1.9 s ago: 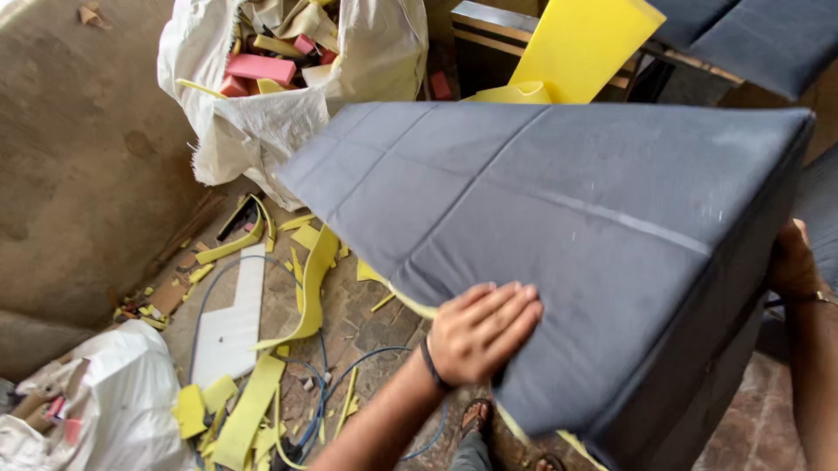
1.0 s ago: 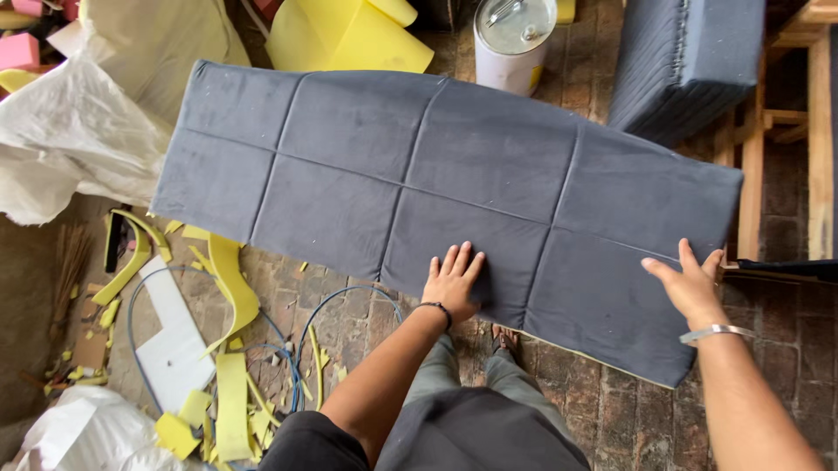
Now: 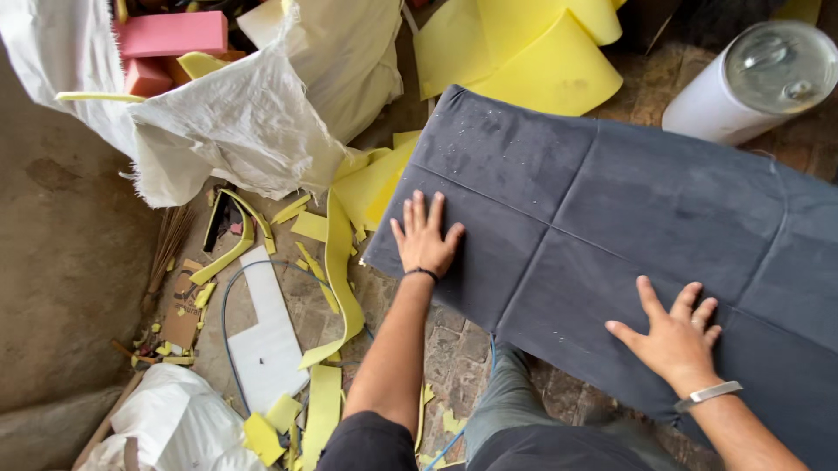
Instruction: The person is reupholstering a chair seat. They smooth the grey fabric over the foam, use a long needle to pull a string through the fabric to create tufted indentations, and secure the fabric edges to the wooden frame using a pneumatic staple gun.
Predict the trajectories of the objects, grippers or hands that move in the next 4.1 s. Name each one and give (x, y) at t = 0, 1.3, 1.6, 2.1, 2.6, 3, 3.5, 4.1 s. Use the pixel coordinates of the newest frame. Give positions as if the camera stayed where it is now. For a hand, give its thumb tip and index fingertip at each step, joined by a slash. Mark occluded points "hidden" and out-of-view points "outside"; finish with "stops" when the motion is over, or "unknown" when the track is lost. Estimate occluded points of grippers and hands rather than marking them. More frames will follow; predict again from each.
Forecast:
grey padded fabric cover: (681, 281) (638, 299) (634, 303) (685, 301) (685, 301) (685, 301) (685, 301) (705, 294)
left hand: (458, 229)/(434, 197) (423, 109)/(418, 130) (457, 101)/(455, 105) (566, 113)/(552, 83) (675, 259)/(693, 210) (714, 298)/(679, 248) outside outside
right hand: (606, 325)/(638, 279) (589, 340)/(628, 288) (588, 341)/(633, 288) (585, 333)/(620, 289) (595, 341)/(627, 291) outside outside outside

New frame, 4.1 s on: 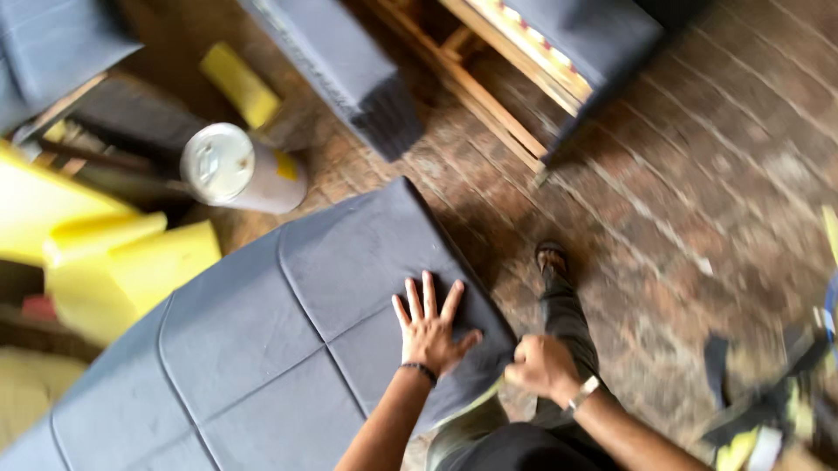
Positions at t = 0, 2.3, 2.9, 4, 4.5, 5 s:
gold bar button with string: hidden (412, 78) (374, 211) hidden hidden hidden
left hand: (481, 334)/(459, 280) (323, 203)/(304, 203) (378, 225)/(369, 217) outside outside outside
right hand: (516, 369)/(527, 367) (431, 94)/(427, 90) (371, 176)/(353, 183) outside outside outside

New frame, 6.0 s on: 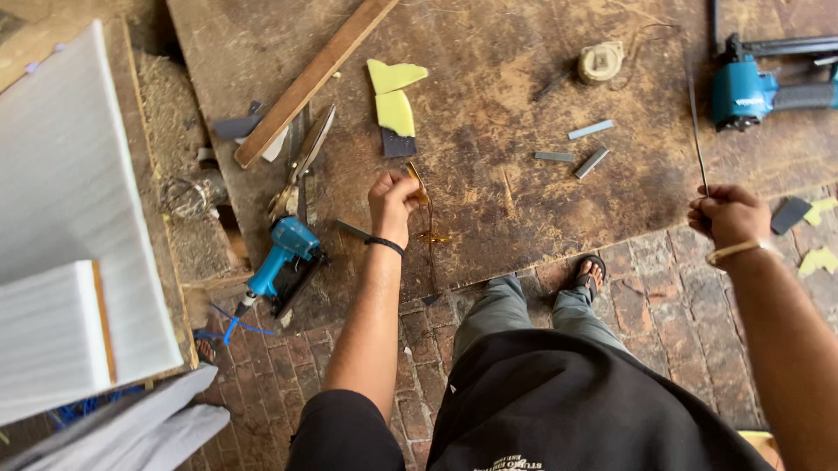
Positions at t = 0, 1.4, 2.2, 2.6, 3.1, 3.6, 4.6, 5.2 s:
long upholstery needle: (695, 131) outside outside outside outside outside outside outside
gold bar button with string: (415, 177) hidden outside stops
gold bar button with string: (437, 238) outside outside stops
left hand: (413, 182)/(411, 185) outside outside outside outside outside outside outside
right hand: (703, 200)/(701, 192) outside outside outside outside outside outside outside

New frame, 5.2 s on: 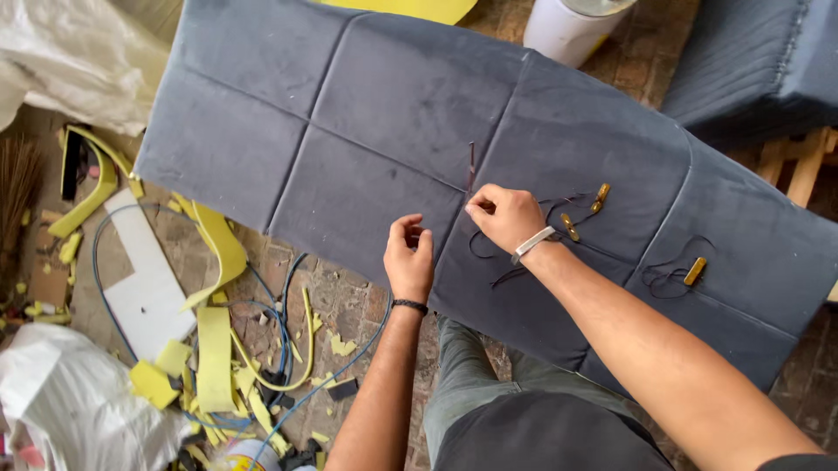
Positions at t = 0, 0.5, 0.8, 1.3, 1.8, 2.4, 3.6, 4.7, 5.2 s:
long upholstery needle: (471, 170) (477, 177) (477, 172) (477, 172) (477, 172) (492, 164) hidden hidden (372, 133)
gold bar button with string: (570, 226) (570, 226) (623, 179) hidden hidden (482, 194) (471, 213) (465, 195) (465, 191)
left hand: (428, 232)/(420, 220) (463, 171)/(460, 169) (469, 203)/(475, 199) (481, 202)/(482, 195) (437, 216)/(425, 201) (462, 307)/(463, 306) (464, 287)/(463, 282) (274, 425)/(279, 415) (329, 131)/(330, 128)
right hand: (477, 209)/(482, 207) (595, 207)/(606, 207) (588, 198)/(593, 189) (533, 214)/(531, 197) (499, 228)/(496, 219) (480, 197)/(484, 181) (483, 221)/(473, 204) (476, 199)/(479, 195) (480, 217)/(477, 196)

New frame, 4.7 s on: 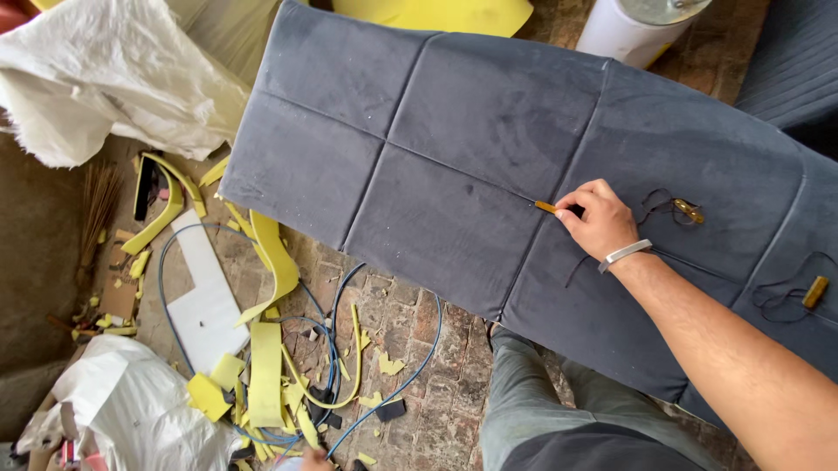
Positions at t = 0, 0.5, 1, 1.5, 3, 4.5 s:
left hand: (336, 441)/(341, 431) (408, 145)/(410, 141) (436, 325)/(445, 318) (565, 293)/(556, 263) (490, 315)/(492, 314) (482, 307)/(488, 306)
right hand: (557, 211)/(559, 206) (560, 229)/(557, 208) (546, 259)/(560, 222) (534, 322)/(558, 272) (541, 205)/(546, 201) (521, 283)/(516, 279)

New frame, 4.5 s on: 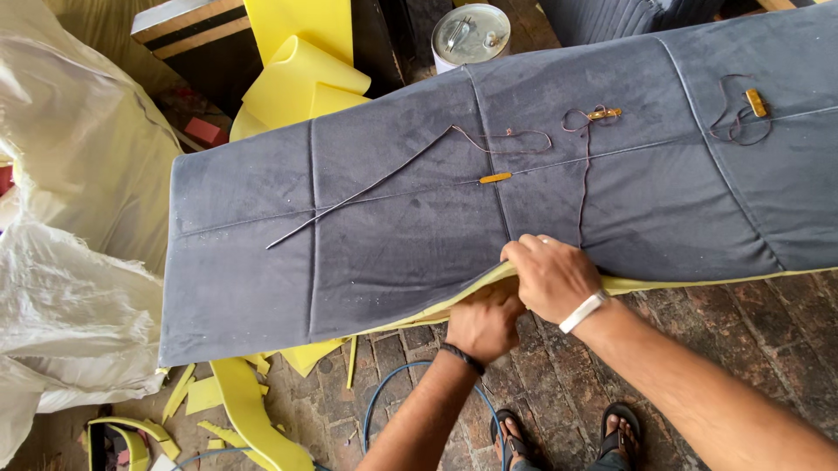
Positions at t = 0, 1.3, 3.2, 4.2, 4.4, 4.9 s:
gold bar button with string: (495, 178) (484, 192) (496, 179) stops
blue pneumatic staple gun with hose: hidden hidden outside (530, 356) stops
left hand: (508, 314)/(513, 309) (507, 308)/(517, 311) (501, 266)/(510, 275) (511, 279)/(513, 290) stops
right hand: (525, 255)/(517, 255) (484, 229)/(492, 192) outside (526, 355)/(540, 330) (526, 357)/(535, 339) (526, 348)/(539, 329)

